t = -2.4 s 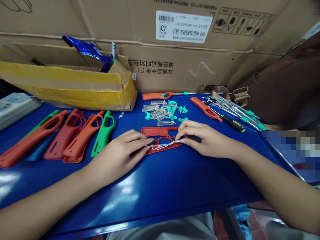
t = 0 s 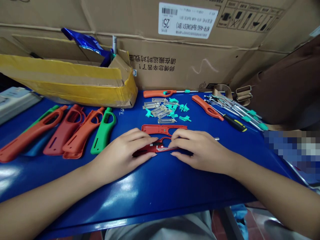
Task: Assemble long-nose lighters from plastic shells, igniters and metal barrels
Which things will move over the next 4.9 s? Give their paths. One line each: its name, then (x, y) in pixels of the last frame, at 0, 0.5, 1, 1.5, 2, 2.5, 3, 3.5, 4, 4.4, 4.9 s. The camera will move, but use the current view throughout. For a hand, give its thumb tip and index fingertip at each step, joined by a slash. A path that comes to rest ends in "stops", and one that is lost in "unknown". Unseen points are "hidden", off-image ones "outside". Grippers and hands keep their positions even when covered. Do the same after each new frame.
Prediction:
right hand: (175, 152)/(170, 150) (175, 151)/(173, 153) (174, 154)/(170, 152) (173, 149)/(171, 152) (183, 143)/(183, 144) (180, 147)/(183, 149) (184, 147)/(185, 152) (180, 149)/(183, 152) (180, 144)/(181, 145) (175, 152)/(174, 152) (175, 150)/(171, 153)

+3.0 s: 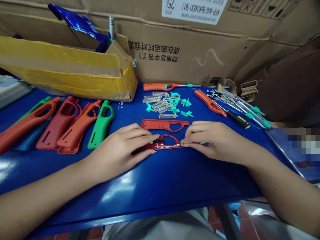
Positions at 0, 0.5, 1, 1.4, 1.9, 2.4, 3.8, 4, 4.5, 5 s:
left hand: (154, 150)/(160, 139) (155, 151)/(162, 138) (155, 149)/(163, 137) (155, 148)/(162, 137) (154, 146)/(160, 142) (155, 142)/(157, 140) (155, 144)/(158, 141) (156, 143)/(158, 141) (156, 142)/(158, 140) (158, 147)/(160, 141)
right hand: (186, 144)/(186, 149) (181, 145)/(184, 148) (181, 140)/(183, 141) (177, 148)/(175, 148) (177, 146)/(172, 149) (176, 146)/(172, 147) (172, 147)/(170, 148) (172, 147)/(172, 148) (175, 149)/(164, 149) (174, 146)/(171, 149)

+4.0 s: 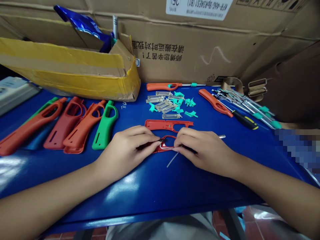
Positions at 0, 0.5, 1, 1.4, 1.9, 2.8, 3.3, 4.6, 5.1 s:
left hand: (160, 144)/(162, 142) (160, 143)/(162, 141) (161, 148)/(163, 142) (162, 150)/(164, 141) (163, 147)/(163, 140) (159, 154)/(166, 146) (160, 154)/(167, 142) (157, 159)/(168, 154) (156, 158)/(171, 154)
right hand: (176, 148)/(176, 150) (179, 150)/(168, 150) (178, 147)/(175, 150) (178, 149)/(174, 149) (178, 144)/(173, 149) (180, 152)/(173, 155) (169, 147)/(162, 145) (180, 150)/(178, 156) (178, 150)/(178, 154)

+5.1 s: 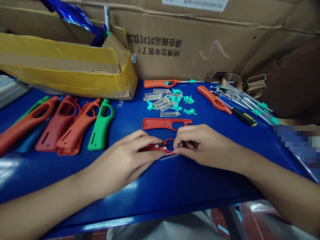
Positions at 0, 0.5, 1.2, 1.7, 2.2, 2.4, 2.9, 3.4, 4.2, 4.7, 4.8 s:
red lighter shell half: (159, 148) (160, 150) (152, 150) (152, 151) (155, 149) stops
metal barrel with wired igniter: (190, 147) (201, 151) (201, 151) (201, 151) (196, 149) (196, 148) (194, 148) (193, 147) stops
teal plastic trigger: (188, 111) (188, 111) (160, 142) (163, 142) (164, 141) (173, 147) (170, 146) (168, 147) stops
left hand: (154, 157)/(170, 153) (157, 157)/(165, 152) (167, 154)/(163, 151) (159, 147)/(166, 138) (159, 146)/(166, 135) (159, 151)/(163, 147) (158, 153)/(163, 147) (158, 154)/(163, 146) stops
right hand: (177, 149)/(177, 153) (195, 115)/(190, 111) (165, 150)/(164, 145) (167, 149)/(164, 143) (175, 146)/(172, 147) (183, 148)/(184, 153) (180, 148)/(183, 154) (180, 150)/(182, 158) (180, 148)/(178, 155) (176, 148)/(174, 155) (175, 147)/(173, 153)

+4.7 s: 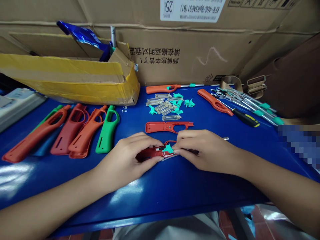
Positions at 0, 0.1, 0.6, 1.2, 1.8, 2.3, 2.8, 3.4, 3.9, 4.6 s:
red lighter shell half: (158, 152) (158, 153) (156, 153) (157, 153) (163, 152) (163, 146) (162, 146) (159, 147) (156, 149) (156, 149)
red lighter shell cover half: (167, 127) (167, 127) (167, 127) (167, 127) (167, 127) (167, 127) (167, 127) (167, 126) (161, 136) (165, 125)
left hand: (162, 157)/(164, 148) (162, 157)/(164, 148) (155, 137)/(153, 150) (160, 160)/(171, 142) (157, 156)/(168, 148) (156, 159)/(165, 154) (155, 157)/(166, 154) (158, 150)/(164, 145) (152, 142)/(159, 130) (155, 156)/(154, 145)
right hand: (178, 150)/(177, 157) (177, 149)/(175, 155) (176, 149)/(176, 154) (176, 149)/(177, 151) (176, 157)/(174, 158) (183, 152)/(181, 155) (183, 154)/(180, 158) (185, 132)/(184, 132) (179, 141)/(175, 141) (184, 123)/(179, 120)

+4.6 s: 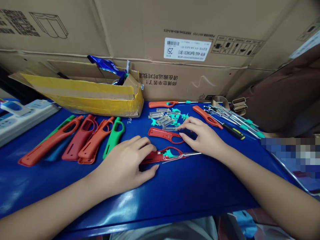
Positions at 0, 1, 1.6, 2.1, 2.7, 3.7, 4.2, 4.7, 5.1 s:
red lighter shell half: (158, 157) (163, 157) (162, 157) (164, 156) stops
teal plastic trigger: (170, 154) hidden (176, 155) (175, 153) (174, 152) (175, 151) (175, 151) (173, 150) (173, 150)
clear gas tank with metal valve: (171, 129) (164, 152) (160, 146) (163, 151) (161, 155) (161, 154) (162, 153) (159, 149) (160, 150)
left hand: (157, 162)/(156, 153) (164, 154)/(168, 149) (160, 151)/(162, 147) (162, 156)/(166, 153) (160, 158)/(167, 154) (159, 157)/(166, 153) (161, 157)/(168, 152) (159, 151)/(166, 149) (159, 153)/(166, 151)
right hand: (182, 134)/(178, 132) (173, 150)/(170, 148) (177, 160)/(177, 161) (178, 152)/(178, 155) (173, 150)/(176, 155) (175, 151)/(176, 154) (175, 154)/(175, 153) (174, 149)/(173, 153) (174, 150)/(170, 155)

